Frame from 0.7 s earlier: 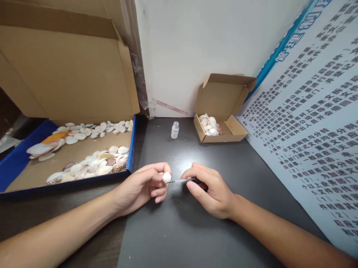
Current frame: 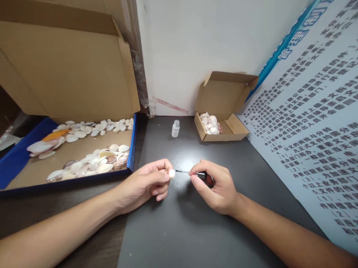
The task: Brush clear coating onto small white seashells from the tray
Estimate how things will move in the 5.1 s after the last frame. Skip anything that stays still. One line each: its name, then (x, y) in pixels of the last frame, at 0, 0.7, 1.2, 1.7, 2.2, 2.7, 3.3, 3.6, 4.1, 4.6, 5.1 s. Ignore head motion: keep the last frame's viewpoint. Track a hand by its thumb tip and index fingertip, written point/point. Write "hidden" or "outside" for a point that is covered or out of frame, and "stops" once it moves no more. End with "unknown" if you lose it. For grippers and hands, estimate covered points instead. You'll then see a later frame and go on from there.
black-capped coating brush: (196, 174) (196, 185) (193, 183) (198, 178) (198, 183) (200, 183) (196, 183) (198, 185) (201, 186) (199, 182) (200, 184)
right hand: (193, 176)/(192, 181) (190, 192)/(187, 186) (190, 189)/(188, 186) (199, 187)/(196, 187) (202, 192)/(195, 192) (206, 190)/(201, 193) (203, 191)/(196, 193) (206, 193)/(197, 193) (208, 197)/(200, 195) (202, 189)/(196, 190) (204, 192)/(198, 193)

